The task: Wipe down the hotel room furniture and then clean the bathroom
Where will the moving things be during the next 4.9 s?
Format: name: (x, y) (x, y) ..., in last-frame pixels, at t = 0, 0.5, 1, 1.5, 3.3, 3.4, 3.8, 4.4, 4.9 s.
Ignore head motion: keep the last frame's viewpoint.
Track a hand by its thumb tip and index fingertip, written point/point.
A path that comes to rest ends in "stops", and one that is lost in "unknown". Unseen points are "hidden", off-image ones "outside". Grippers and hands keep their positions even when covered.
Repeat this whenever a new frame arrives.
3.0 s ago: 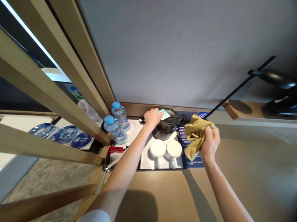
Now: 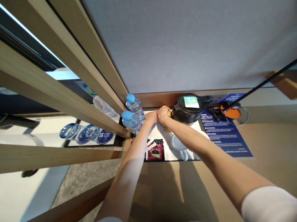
yellow cleaning cloth: (169, 120) (197, 119) (231, 118) (211, 119) outside outside (224, 128) (266, 175) (247, 124)
black desk lamp with orange base: (260, 86) (260, 86) (260, 86) (260, 86) (290, 65) (294, 62) outside outside (228, 61)
left hand: (156, 116)/(156, 115) (163, 102)/(161, 101) (197, 99)/(190, 96) (196, 99)/(189, 94) outside outside outside outside (226, 110)/(221, 111)
right hand: (163, 112)/(164, 112) (166, 122)/(165, 121) (230, 115)/(223, 112) (207, 123)/(203, 116) outside outside (212, 130)/(208, 124) (278, 191)/(268, 182) (249, 111)/(242, 112)

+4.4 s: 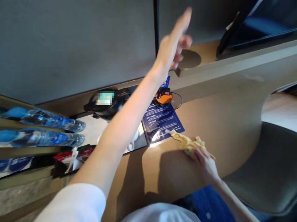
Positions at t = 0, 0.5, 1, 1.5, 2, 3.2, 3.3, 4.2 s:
yellow cleaning cloth: (189, 144) (180, 103) (175, 95) (187, 118) (214, 121) (184, 185) (180, 170) (171, 163)
black desk lamp with orange base: (157, 43) (133, 46) (117, 69) (128, 68) (138, 57) stops
left hand: (178, 33)/(183, 53) (160, 95)/(158, 97) (150, 98)/(147, 103) (149, 99)/(145, 98) (157, 118)/(156, 117) (101, 221)/(105, 211) (108, 180)/(110, 176) (114, 156)/(116, 163)
right hand: (194, 154)/(192, 148) (178, 91)/(176, 93) (165, 97)/(164, 96) (186, 132)/(178, 125) (207, 125)/(203, 117) (170, 181)/(172, 170) (165, 174)/(161, 161) (122, 157)/(123, 150)

